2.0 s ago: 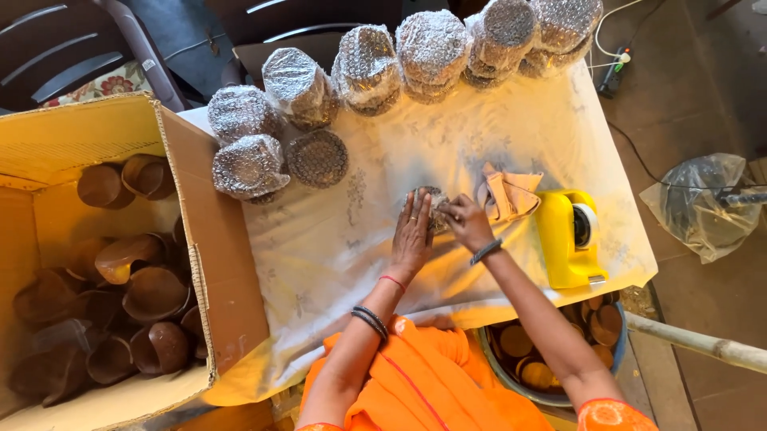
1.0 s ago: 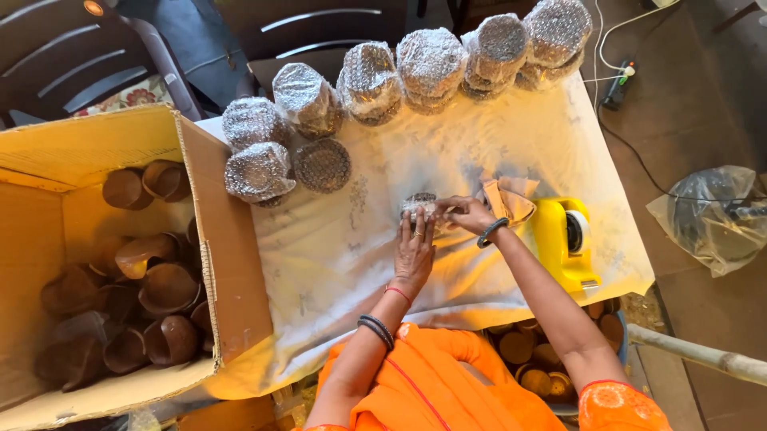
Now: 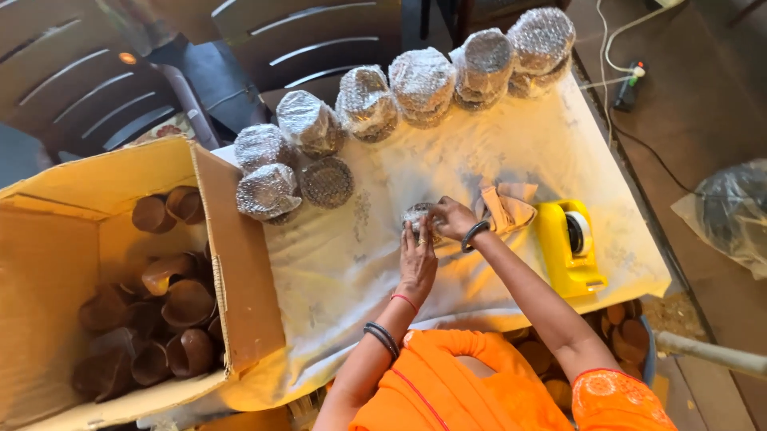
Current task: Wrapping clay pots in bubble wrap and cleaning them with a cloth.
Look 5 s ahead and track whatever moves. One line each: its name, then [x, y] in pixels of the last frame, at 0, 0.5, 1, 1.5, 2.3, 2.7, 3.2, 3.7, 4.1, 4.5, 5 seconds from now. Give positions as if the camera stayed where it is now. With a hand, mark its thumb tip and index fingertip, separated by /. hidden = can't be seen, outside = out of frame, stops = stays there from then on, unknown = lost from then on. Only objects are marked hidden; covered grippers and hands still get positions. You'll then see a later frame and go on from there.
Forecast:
strip of clear tape: hidden hidden hidden [599, 278] [591, 311] [544, 307] [429, 222] [424, 220] [426, 219] [427, 218] hidden
left hand: [428, 252]/[427, 223] [433, 261]/[431, 228] [428, 259]/[428, 228] [435, 262]/[430, 230] [431, 263]/[431, 229] [447, 269]/[436, 230] [434, 267]/[435, 231] stops
right hand: [436, 224]/[431, 216] [569, 313]/[572, 309] [587, 279]/[586, 279] [606, 294]/[607, 293] [593, 311]/[591, 312] [546, 317]/[548, 321] [432, 222]/[438, 227] [422, 221]/[435, 218] [428, 220]/[437, 217] [434, 223]/[441, 220] [438, 224]/[461, 218]

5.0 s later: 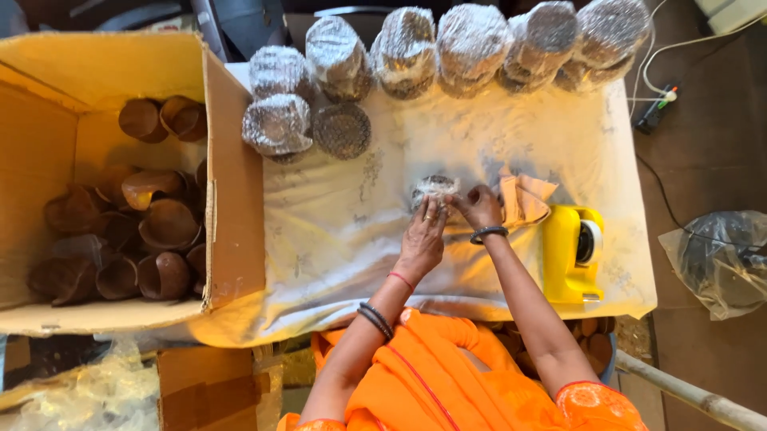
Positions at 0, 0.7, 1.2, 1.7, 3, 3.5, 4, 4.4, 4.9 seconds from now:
bubble-wrapped clay pot: [435, 195] [438, 196] [433, 208] [417, 206] [285, 57] [277, 56] stops
left hand: [435, 240]/[444, 209] [397, 189]/[403, 197] [413, 211]/[414, 203] [395, 207]/[395, 201] [319, 229]/[331, 229] stops
right hand: [447, 200]/[472, 198] [466, 217]/[468, 201] [453, 216]/[457, 203] [433, 219]/[434, 208] [278, 56]/[293, 56] [268, 73]/[268, 29] [260, 84]/[224, 13] [264, 72]/[234, 8] [254, 72]/[246, 9]

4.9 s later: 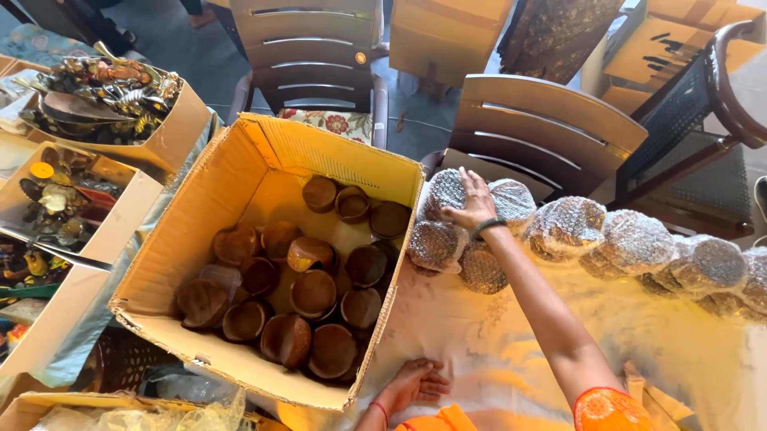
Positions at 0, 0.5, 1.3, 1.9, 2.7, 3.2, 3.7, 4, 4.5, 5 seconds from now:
pale pink cloth: [651, 397] [651, 397] [565, 373] [576, 373] [576, 373] [543, 386] [547, 386] [558, 381] [529, 371] [554, 374]
brown clay pot: [313, 293] [313, 293] [313, 293] [313, 293] [313, 293] [302, 294] [309, 297] [339, 302] [524, 372] [537, 371]
left hand: [430, 361]/[440, 365] [424, 362]/[432, 367] [399, 338]/[406, 323] [355, 326]/[352, 317] [329, 322]/[324, 312] [291, 285]/[273, 284] [299, 294]/[290, 292] [322, 294]/[312, 277] [523, 364]/[513, 341] [552, 387]/[537, 344]
right hand: [445, 210]/[464, 166] [582, 379]/[607, 361] [553, 383]/[574, 369] [496, 271]/[504, 272] [522, 306]/[541, 287] [536, 402]/[551, 388] [541, 401]/[547, 377] [547, 392]/[553, 374] [508, 391]/[515, 368] [533, 374]/[531, 362]

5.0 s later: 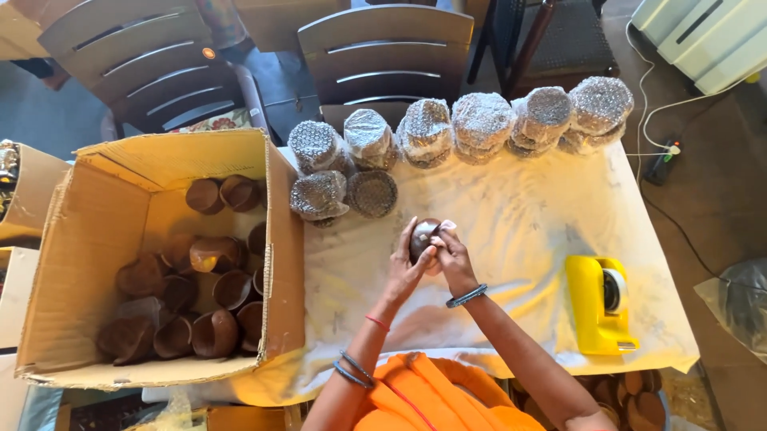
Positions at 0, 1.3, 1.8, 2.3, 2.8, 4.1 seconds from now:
pale pink cloth: [441, 238] [428, 255] [434, 249] [431, 243] [444, 254] [436, 238]
brown clay pot: [424, 242] [424, 245] [424, 251] [422, 255] [421, 253] [418, 259]
left hand: [433, 247]/[416, 220] [407, 225]/[430, 231] [418, 233]/[432, 234] [409, 230]/[427, 232] [413, 239]/[419, 221] [404, 237]/[423, 229]
right hand: [430, 248]/[425, 239] [412, 275]/[422, 250] [417, 274]/[423, 258] [434, 256]/[427, 245] [446, 255]/[438, 253] [434, 255]/[434, 238]

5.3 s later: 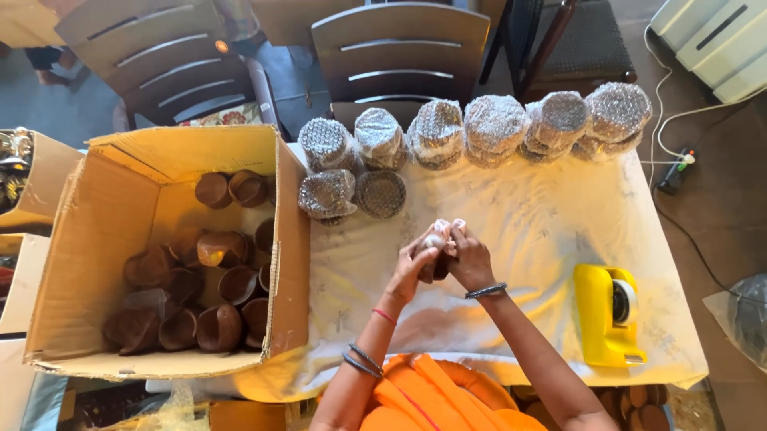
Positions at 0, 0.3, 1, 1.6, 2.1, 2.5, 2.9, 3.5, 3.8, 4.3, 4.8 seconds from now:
pale pink cloth: [443, 232] [436, 243] [461, 245] [456, 248] [445, 257] [453, 268] [500, 234] [470, 219] [467, 231] [471, 264] [437, 225]
brown clay pot: [434, 261] [432, 275] [432, 255] [434, 264] [434, 257] [443, 293] [444, 267] [449, 255] [441, 246] [443, 236] [436, 254]
left hand: [430, 248]/[435, 228] [435, 254]/[443, 251] [428, 240]/[425, 224] [431, 241]/[437, 229] [428, 241]/[442, 238] [429, 254]/[441, 251] [440, 260]/[444, 267] [446, 267]/[449, 263] [450, 269]/[457, 254] [438, 248]/[443, 246] [435, 265]/[441, 263]
right hand: [445, 247]/[449, 232] [441, 256]/[437, 232] [448, 256]/[451, 254] [442, 255]/[440, 253] [428, 268]/[433, 267] [438, 290]/[442, 274] [476, 242]/[484, 240] [460, 229]/[463, 223] [455, 241]/[461, 235] [458, 271]/[458, 263] [431, 230]/[441, 223]

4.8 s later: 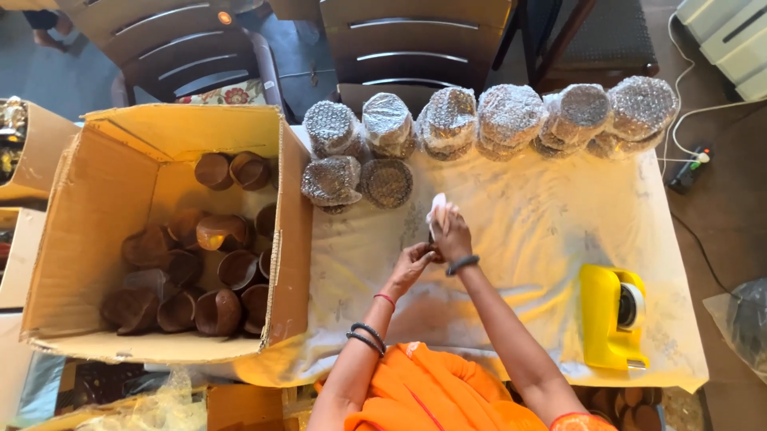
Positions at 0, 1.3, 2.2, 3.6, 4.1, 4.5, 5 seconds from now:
pale pink cloth: [439, 212] [445, 236] [446, 227] [460, 244] [449, 235] [437, 250] [444, 253]
brown clay pot: [436, 242] [432, 251] [435, 262] [423, 247] [438, 262] [427, 263] [428, 259]
left hand: [436, 253]/[441, 250] [441, 265]/[439, 260] [437, 280]/[440, 265] [385, 220]/[407, 224] [427, 238]/[442, 231] [423, 237]/[441, 229] [423, 240]/[431, 210]
right hand: [432, 218]/[442, 211] [437, 245]/[447, 229] [437, 233]/[439, 238] [459, 234]/[445, 232] [445, 245]/[456, 239] [432, 270]/[429, 263] [441, 260]/[433, 257]

